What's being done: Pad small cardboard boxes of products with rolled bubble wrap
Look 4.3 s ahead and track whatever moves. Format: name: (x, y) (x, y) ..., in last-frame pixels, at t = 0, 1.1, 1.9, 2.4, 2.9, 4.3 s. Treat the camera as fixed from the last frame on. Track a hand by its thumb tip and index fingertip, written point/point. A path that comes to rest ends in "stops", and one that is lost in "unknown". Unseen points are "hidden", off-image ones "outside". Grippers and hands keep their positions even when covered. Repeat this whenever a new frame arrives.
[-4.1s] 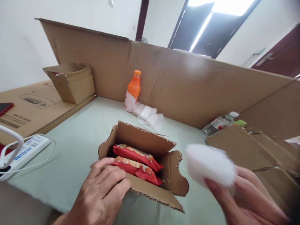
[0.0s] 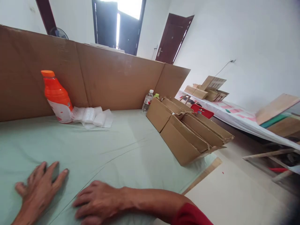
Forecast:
cardboard box with red and beige snack bags: (185, 141) (165, 152) (80, 178) (62, 141) stops
bubble wrap piece: hidden hidden hidden (101, 115) (103, 117) (114, 161)
left hand: (60, 169)/(56, 165) (66, 222)/(72, 197) (56, 215)/(53, 213) (57, 160)/(41, 156) (52, 164)/(39, 160) (47, 204)/(29, 191)
right hand: (79, 221)/(77, 215) (167, 149)/(166, 152) (119, 184)/(114, 167) (104, 146)/(98, 140) (103, 115)/(103, 113) (128, 165)/(124, 169)

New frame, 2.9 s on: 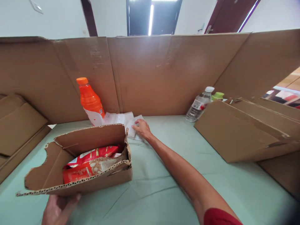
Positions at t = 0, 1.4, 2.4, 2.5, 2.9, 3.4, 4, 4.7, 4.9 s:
cardboard box with red and beige snack bags: (84, 164) (78, 178) stops
bubble wrap piece: (134, 129) outside outside outside outside outside outside outside outside
left hand: (78, 188)/(70, 177) outside outside outside outside outside outside outside/(137, 218) outside
right hand: (133, 126)/(133, 123) outside outside/(190, 213) (186, 220)/(185, 198) (161, 194)/(157, 180) outside outside outside outside

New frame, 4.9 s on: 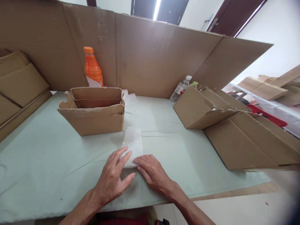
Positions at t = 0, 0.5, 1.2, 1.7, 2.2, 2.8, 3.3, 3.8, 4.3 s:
cardboard box with red and beige snack bags: (95, 112) (95, 112) (95, 112) (95, 112) (95, 112) (89, 138) (83, 141) (81, 139) (105, 135)
bubble wrap piece: (133, 147) (128, 149) (130, 159) (129, 169) (140, 150) (114, 107) (82, 150) (95, 145) (95, 145)
left hand: (130, 170)/(132, 153) (122, 158)/(125, 148) (121, 162)/(123, 150) (123, 168)/(117, 151) (89, 131)/(87, 112) (59, 163)/(64, 147) (50, 175)/(38, 158) (37, 174)/outside (86, 166)/(70, 157)
right hand: (139, 166)/(132, 163) (141, 169)/(134, 160) (138, 174)/(132, 165) (135, 177)/(131, 163) (143, 151)/(142, 153) (123, 111)/(127, 113) (97, 143)/(99, 144) (100, 129)/(97, 128) (128, 148)/(130, 148)

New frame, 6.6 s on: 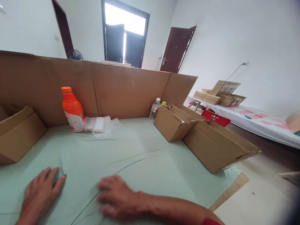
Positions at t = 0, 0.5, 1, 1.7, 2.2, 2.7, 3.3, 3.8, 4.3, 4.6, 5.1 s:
cardboard box with white product carton: (173, 123) (171, 123) (148, 146) (104, 174) (91, 183) (105, 176) (105, 175) (98, 181) (92, 174) (88, 155) (93, 157)
bubble wrap piece: hidden hidden hidden (120, 167) (120, 167) (120, 172) (128, 151) (123, 125) stops
right hand: (103, 203)/(102, 194) (174, 116)/(177, 114) (158, 146)/(153, 148) (138, 178)/(132, 170) (132, 179)/(126, 171) (123, 169)/(128, 170) (122, 144)/(124, 149) (126, 140)/(125, 138) (127, 189)/(121, 164) (121, 166)/(116, 153) (104, 121)/(105, 123)

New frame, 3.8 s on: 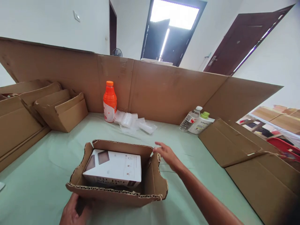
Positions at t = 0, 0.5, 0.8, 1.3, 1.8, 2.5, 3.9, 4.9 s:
cardboard box with white product carton: (118, 175) (116, 166) (116, 146) (118, 148) (118, 146) (117, 148) stops
bubble wrap piece: (130, 125) (130, 125) (130, 125) (131, 118) (157, 113) (151, 182) (153, 184) (153, 200)
right hand: (153, 146)/(151, 143) (146, 200)/(143, 169) (143, 171)/(139, 155) (132, 119)/(133, 121) (167, 126)/(169, 126) (155, 190)/(152, 179) (154, 187)/(153, 188) outside/(164, 219)

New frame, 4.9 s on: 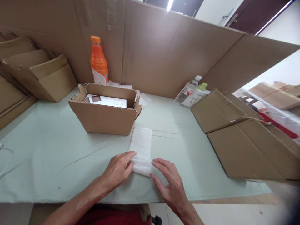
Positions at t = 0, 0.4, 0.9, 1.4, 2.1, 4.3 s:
cardboard box with white product carton: (107, 111) (107, 111) (107, 111) (107, 111) (107, 111) (96, 116)
bubble wrap piece: (141, 151) (141, 160) (138, 163) (136, 170) (157, 129) hidden
left hand: (130, 162)/(138, 155) (131, 169)/(140, 156) (129, 172)/(138, 159) (124, 170)/(131, 151) (114, 142)/(117, 139) (74, 151)/(61, 141)
right hand: (152, 173)/(149, 164) (148, 171)/(143, 166) (147, 174)/(142, 167) (143, 171)/(143, 167) (166, 128)/(165, 119) (115, 130)/(118, 125)

